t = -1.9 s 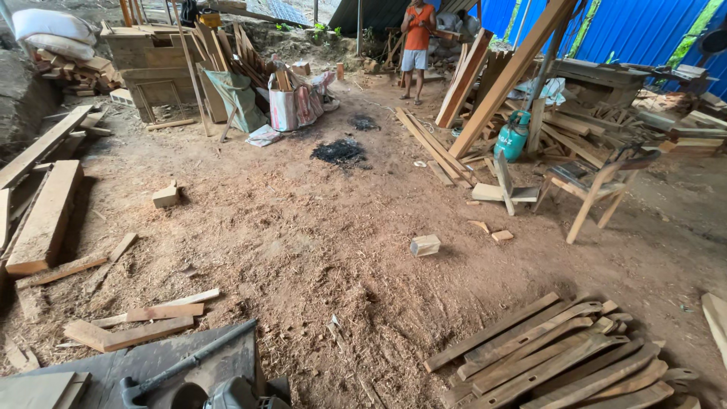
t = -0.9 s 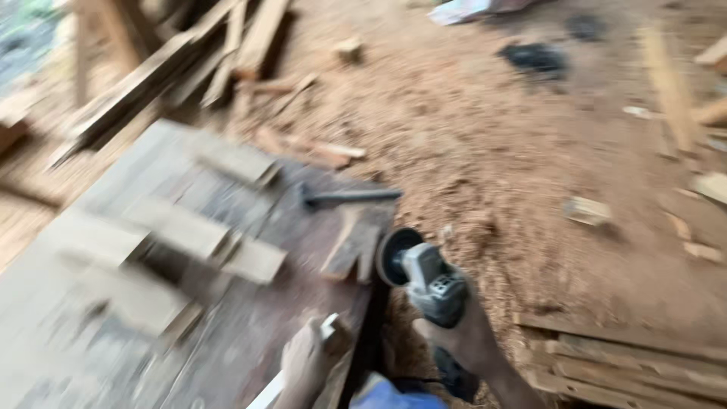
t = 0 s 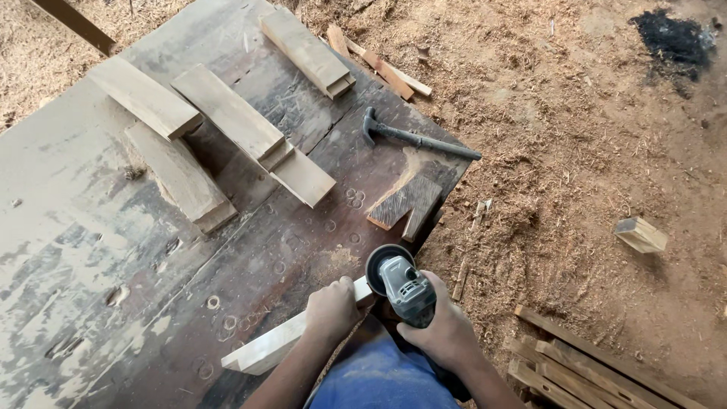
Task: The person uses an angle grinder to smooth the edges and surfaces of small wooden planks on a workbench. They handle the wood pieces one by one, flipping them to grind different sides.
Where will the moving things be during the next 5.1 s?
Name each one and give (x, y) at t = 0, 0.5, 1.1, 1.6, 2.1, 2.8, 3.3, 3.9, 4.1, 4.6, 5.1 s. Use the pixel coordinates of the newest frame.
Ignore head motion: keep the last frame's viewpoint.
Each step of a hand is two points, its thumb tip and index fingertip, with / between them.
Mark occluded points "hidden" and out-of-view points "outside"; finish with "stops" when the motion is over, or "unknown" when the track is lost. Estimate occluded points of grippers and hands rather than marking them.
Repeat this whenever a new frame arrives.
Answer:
gray and teal angle grinder: (411, 299) (410, 298) (409, 299) (411, 294) (409, 297) (421, 303) stops
left hand: (369, 306)/(345, 295) (365, 306)/(345, 297) (367, 304)/(345, 296) (364, 309)/(345, 296) (369, 304)/(344, 297) (346, 305)/(339, 268) stops
right hand: (399, 328)/(427, 271) (397, 328)/(425, 270) (399, 329)/(424, 270) (399, 324)/(428, 267) (398, 327)/(423, 267) (412, 336)/(437, 272) (409, 345)/(431, 280) (410, 347)/(429, 281) (410, 346)/(428, 280) (416, 346)/(435, 282) (410, 341)/(429, 280)

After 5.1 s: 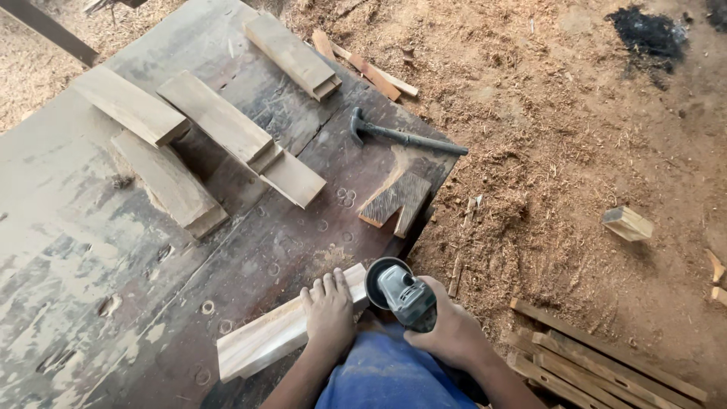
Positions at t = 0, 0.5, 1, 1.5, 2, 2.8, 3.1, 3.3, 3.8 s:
gray and teal angle grinder: (413, 304) (438, 298) (405, 293) (402, 294) (402, 294) (404, 295) (417, 288) (403, 292) (403, 292)
left hand: (346, 310)/(334, 268) (353, 310)/(327, 265) (337, 298)/(333, 274) (338, 303)/(333, 275) (339, 305)/(334, 277) (347, 311)/(334, 278) stops
right hand: (407, 338)/(424, 277) (427, 328)/(456, 275) (397, 329)/(419, 264) (395, 329)/(416, 264) (395, 328)/(417, 263) (397, 331)/(418, 266) (405, 321)/(429, 262) (395, 327)/(418, 264) (398, 325)/(416, 264)

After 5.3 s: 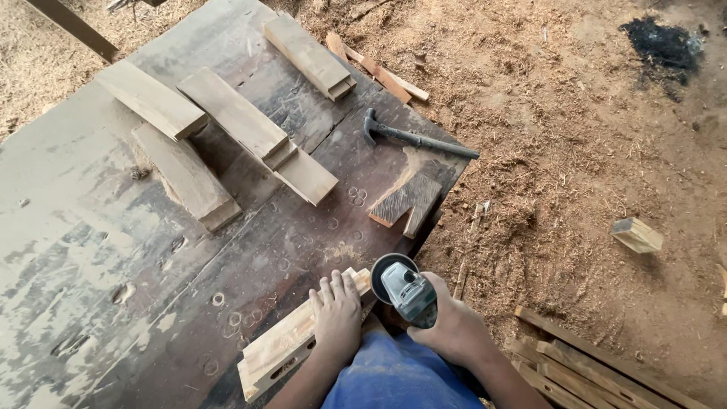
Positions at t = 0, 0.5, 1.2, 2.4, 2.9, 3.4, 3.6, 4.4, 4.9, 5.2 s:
gray and teal angle grinder: (413, 300) (414, 299) (419, 296) (482, 294) (458, 295) (407, 300) (403, 296) (403, 297) (435, 286) (444, 290)
wooden plank with slots and tenons: (304, 334) (305, 333) (306, 333) (340, 313) (295, 328) (286, 331) (286, 329) (287, 329) (283, 306) (265, 288)
left hand: (348, 305)/(343, 271) (348, 304)/(343, 271) (348, 304)/(342, 270) (361, 352)/(355, 266) (351, 309)/(334, 254) (337, 305)/(326, 262) (335, 305)/(326, 263) (336, 308)/(326, 264) (329, 279)/(294, 244) (234, 267)/(193, 279)
right hand: (410, 334)/(426, 271) (413, 335)/(429, 271) (420, 331)/(432, 272) (460, 315)/(495, 278) (439, 325)/(477, 277) (399, 335)/(418, 274) (397, 333)/(415, 272) (398, 335)/(414, 273) (422, 319)/(451, 262) (429, 317)/(461, 272)

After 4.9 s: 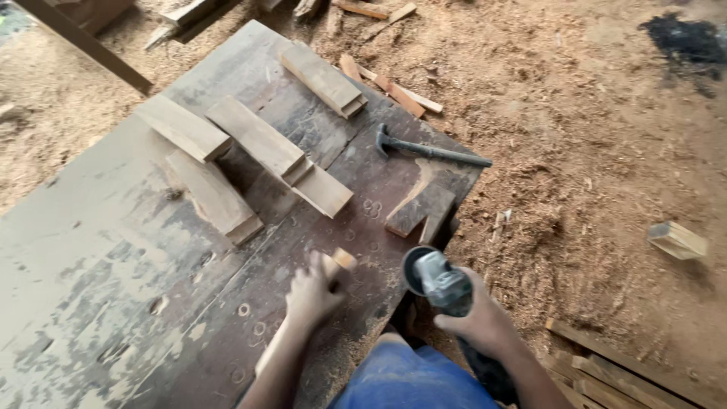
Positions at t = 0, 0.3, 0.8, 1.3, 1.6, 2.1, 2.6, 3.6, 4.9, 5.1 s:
gray and teal angle grinder: (449, 291) (459, 295) (449, 298) (427, 302) (417, 297) (417, 299) (418, 300) (415, 296) (432, 308) (429, 312)
wooden plank with slots and tenons: (301, 312) (284, 296) (282, 297) (313, 328) (311, 327) (311, 328) (312, 329) (312, 328) (315, 324) (314, 323)
left hand: (344, 286)/(310, 252) (254, 276)/(217, 288) (317, 323)/(321, 278) (365, 325)/(343, 300) (367, 324)/(346, 305) (371, 322)/(348, 305) (370, 323)/(349, 307) (369, 322)/(348, 304) (356, 320)/(351, 279) (357, 326)/(351, 278)
right hand: (436, 324)/(464, 267) (444, 322)/(476, 277) (436, 327)/(467, 280) (417, 333)/(442, 272) (409, 334)/(430, 272) (410, 333)/(430, 271) (411, 334)/(432, 271) (410, 329)/(428, 266) (427, 344)/(447, 279) (423, 348)/(442, 280)

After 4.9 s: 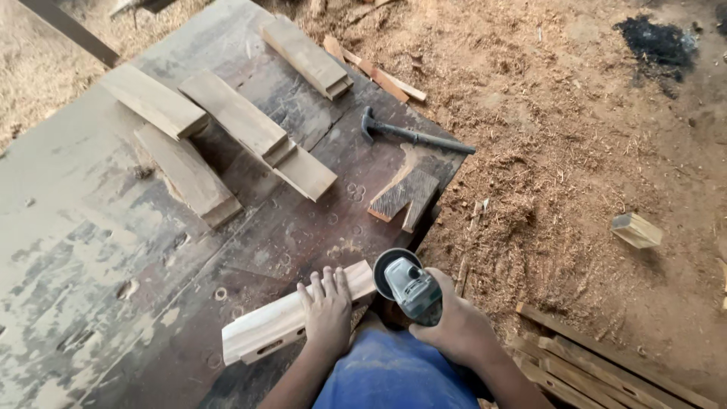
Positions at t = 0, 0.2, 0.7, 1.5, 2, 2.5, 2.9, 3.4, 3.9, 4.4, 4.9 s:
gray and teal angle grinder: (418, 298) (415, 302) (412, 304) (413, 305) (415, 306) (417, 301) (415, 302) (428, 292) (429, 292) (394, 289) (393, 292)
wooden plank with slots and tenons: (299, 315) (298, 313) (298, 316) (298, 316) (299, 317) (299, 317) (300, 318) (302, 316) (275, 315) (277, 319) (280, 321)
left hand: (340, 311)/(337, 270) (342, 317)/(337, 269) (340, 317)/(339, 269) (339, 317)/(340, 269) (341, 312)/(339, 269) (339, 308)/(339, 269) (342, 307)/(340, 268) (338, 313)/(340, 270) (346, 302)/(322, 263) (348, 314)/(323, 278) (350, 312)/(327, 277)
right hand: (412, 334)/(433, 269) (408, 337)/(428, 271) (407, 340)/(427, 273) (407, 342)/(428, 276) (412, 341)/(430, 276) (411, 338)/(431, 275) (409, 335)/(428, 271) (420, 331)/(448, 273) (414, 324)/(441, 265) (389, 327)/(408, 260) (389, 327)/(406, 262)

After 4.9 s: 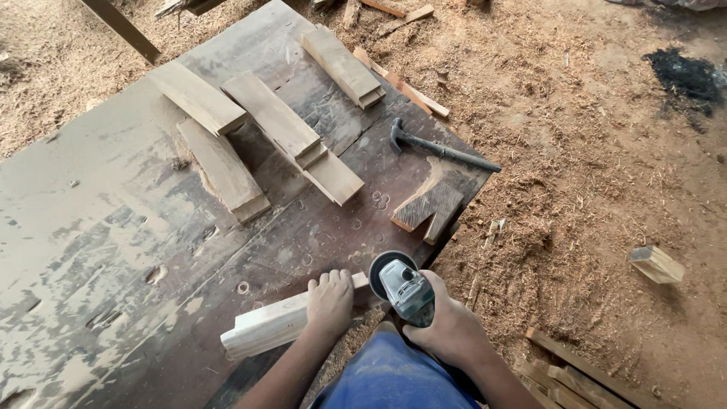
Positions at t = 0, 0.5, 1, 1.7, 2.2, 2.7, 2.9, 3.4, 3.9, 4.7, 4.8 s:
gray and teal angle grinder: (411, 299) (411, 300) (412, 299) (425, 292) (418, 291) (422, 298) (418, 303) (414, 301) (415, 301) (447, 296) (472, 289)
wooden plank with slots and tenons: (294, 318) (295, 318) (295, 318) (294, 318) (292, 318) (306, 329) (305, 330) (305, 328) (303, 330) (313, 335) (327, 332)
left hand: (363, 315)/(343, 279) (363, 319)/(343, 281) (362, 314)/(345, 279) (364, 319)/(342, 278) (364, 320)/(343, 279) (351, 303)/(345, 269) (350, 305)/(344, 270) (348, 305)/(346, 271) (348, 308)/(345, 271) (352, 327)/(354, 281) (354, 324)/(360, 285)
right hand: (406, 333)/(426, 270) (405, 336)/(425, 270) (405, 335)/(424, 270) (413, 326)/(439, 266) (411, 325)/(433, 267) (413, 332)/(439, 272) (410, 333)/(431, 272) (410, 333)/(427, 273) (413, 335)/(429, 275) (436, 323)/(465, 275) (441, 314)/(476, 270)

